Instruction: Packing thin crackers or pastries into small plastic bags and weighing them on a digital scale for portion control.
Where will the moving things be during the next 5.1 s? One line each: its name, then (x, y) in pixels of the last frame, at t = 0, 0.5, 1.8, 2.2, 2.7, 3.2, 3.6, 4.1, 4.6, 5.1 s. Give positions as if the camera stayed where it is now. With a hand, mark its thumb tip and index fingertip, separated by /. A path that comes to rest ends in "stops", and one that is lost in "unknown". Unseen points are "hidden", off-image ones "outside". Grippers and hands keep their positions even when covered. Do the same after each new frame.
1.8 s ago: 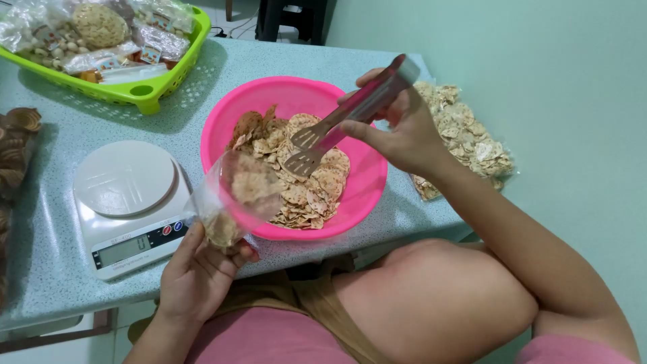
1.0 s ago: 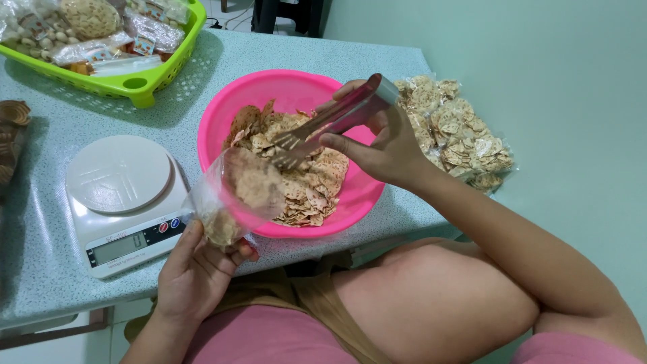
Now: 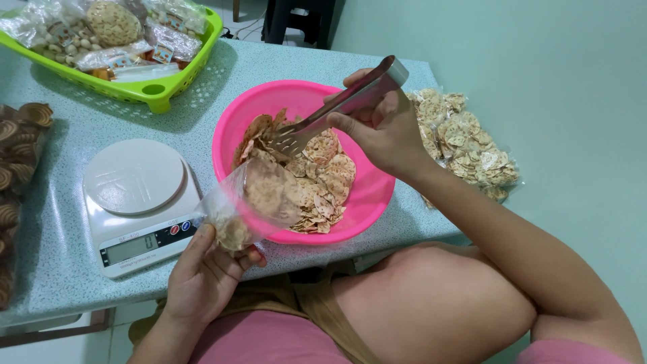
metal tongs: (339, 107) (424, 82) (441, 82) (364, 105) (322, 114) (321, 105) (320, 114) (311, 119) (321, 108) (445, 77)
small clear plastic bag of crackers: (243, 207) (241, 208) (224, 218) (222, 216) (218, 216) (218, 217) (218, 217) (218, 217) (218, 217) (226, 220)
right hand: (330, 118)/(343, 87) (433, 79)/(453, 48) (454, 88)/(480, 40) (349, 129)/(363, 78) (308, 139)/(315, 96) (309, 121)/(321, 84) (303, 137)/(312, 91) (293, 146)/(298, 102) (306, 125)/(315, 88) (435, 93)/(469, 41)

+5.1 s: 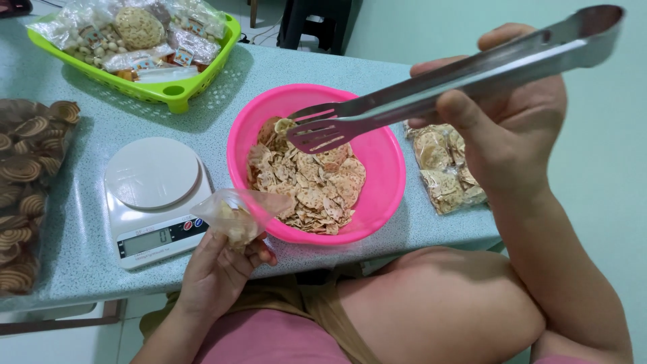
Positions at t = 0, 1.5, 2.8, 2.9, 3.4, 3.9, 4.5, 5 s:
metal tongs: (455, 83) (437, 142) (370, 243) (374, 238) (393, 198) (403, 190) (410, 184) (408, 188)
small clear plastic bag of crackers: (237, 217) (249, 215) (274, 290) (243, 276) (152, 159) stops
left hand: (222, 229)/(249, 222) (222, 231)/(246, 211) (276, 331)/(281, 290) (257, 314)/(259, 275) (159, 171)/(136, 155) (73, 262)/(58, 284) (190, 311)/(182, 320) (125, 149)/(97, 160)
right hand: (445, 98)/(480, 48) (397, 153)/(411, 143) (335, 244)/(319, 244) (356, 226)/(317, 223) (368, 194)/(348, 168) (387, 193)/(366, 160) (405, 187)/(380, 163) (405, 191)/(377, 161)

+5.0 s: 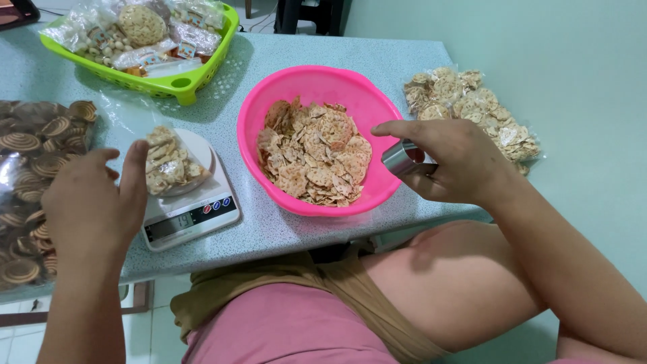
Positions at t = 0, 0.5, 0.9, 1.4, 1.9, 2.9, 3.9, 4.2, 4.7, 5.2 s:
metal tongs: (411, 159) (408, 163) (372, 211) (369, 231) (387, 228) (407, 106) (343, 117) (375, 97) (374, 104) (361, 120)
small clear plastic bag of crackers: (165, 155) (165, 142) (259, 220) (297, 255) (281, 230) (272, 219) (271, 218) (274, 219) stops
left hand: (141, 143)/(116, 156) (142, 117)/(133, 134) (255, 227)/(247, 233) (318, 290)/(308, 233) (287, 245)/(270, 220) (278, 241)/(264, 213) (283, 240)/(264, 213) (276, 244)/(270, 215) stops
right hand: (408, 163)/(379, 135) (401, 163)/(377, 134) (347, 222)/(326, 165) (342, 230)/(329, 226) (359, 235)/(341, 224) (391, 89)/(406, 73) (318, 152)/(319, 118) (342, 133)/(349, 100) (343, 147)/(346, 106) (336, 163)/(335, 145)

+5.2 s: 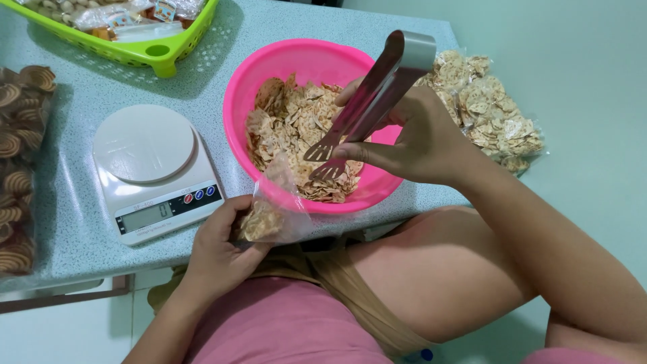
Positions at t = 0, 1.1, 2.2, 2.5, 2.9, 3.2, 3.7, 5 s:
metal tongs: (371, 104) (354, 127) (354, 133) (353, 134) (359, 131) (361, 131) (360, 115) (351, 113)
right hand: (339, 153)/(339, 131) (334, 174)/(329, 145) (336, 178)/(332, 152) (334, 181)/(329, 144) (338, 182)/(331, 137) (336, 176)/(336, 136) (333, 159)/(332, 140) (325, 156)/(329, 140)

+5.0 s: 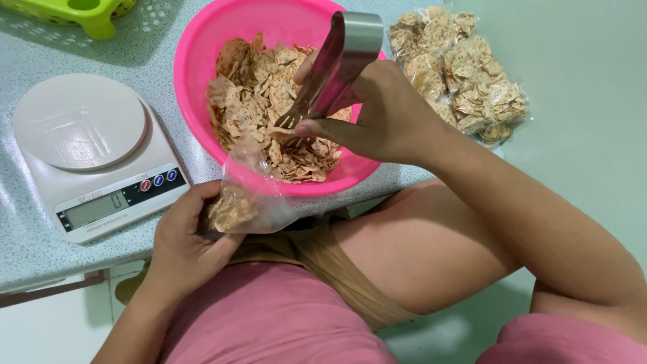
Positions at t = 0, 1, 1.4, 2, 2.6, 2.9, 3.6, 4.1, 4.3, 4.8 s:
metal tongs: (329, 79) (436, 0) outside outside outside (488, 16) (410, 51) (401, 62) (408, 51) (390, 71)
small clear plastic bag of crackers: (243, 197) (232, 190) (229, 187) (222, 192) (221, 188) (225, 192) (247, 206) (253, 210) (250, 209) (251, 215)
thin round speckled crackers: (283, 132) (296, 89) (293, 69) (296, 85) (302, 78) hidden hidden hidden hidden hidden
left hand: (239, 224)/(228, 189) (247, 219)/(228, 186) (248, 218)/(231, 187) (257, 225)/(226, 194) (248, 217)/(226, 190) (254, 219)/(215, 189) (252, 216)/(226, 200) (253, 219)/(233, 199) (261, 230)/(230, 200) (262, 221)/(242, 196)
right hand: (301, 131)/(304, 112) (365, 52)/(381, 19) (407, 21)/outside (420, 14)/outside (424, 17)/outside (439, 29)/outside (355, 78)/(385, 34) (333, 108)/(364, 58) (322, 119)/(353, 71) (318, 153)/(332, 92)

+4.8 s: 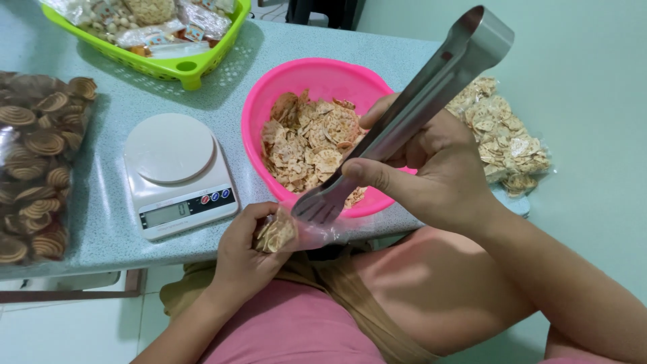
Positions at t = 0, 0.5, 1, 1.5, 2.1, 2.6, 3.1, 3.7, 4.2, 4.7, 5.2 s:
metal tongs: (404, 116) (397, 134) (471, 75) (381, 118) (399, 98) (383, 122) (383, 113) (379, 115) (408, 95) (384, 108) (447, 78)
small clear plastic bag of crackers: (288, 229) (293, 234) (280, 219) (265, 212) (270, 211) (274, 211) (275, 211) (275, 212) (275, 210) (275, 212) (269, 221)
thin round cracker: hidden hidden hidden hidden hidden hidden hidden (320, 162) (337, 139) (339, 172) (332, 132)
left hand: (296, 234)/(282, 212) (303, 248)/(292, 217) (292, 236)/(274, 205) (283, 237)/(265, 207) (283, 235)/(265, 211) (283, 236)/(272, 207) (282, 236)/(272, 209) (282, 236)/(272, 208) (283, 235)/(271, 203) (284, 235)/(272, 205) (279, 238)/(258, 209)
right hand: (349, 171)/(362, 129) (353, 187)/(359, 141) (410, 114)/(434, 71) (347, 155)/(349, 112) (362, 128)/(376, 101) (356, 161)/(357, 124) (353, 152)/(358, 132) (349, 151)/(356, 128) (379, 111)/(398, 81) (359, 131)/(370, 104) (422, 74)/(448, 56)

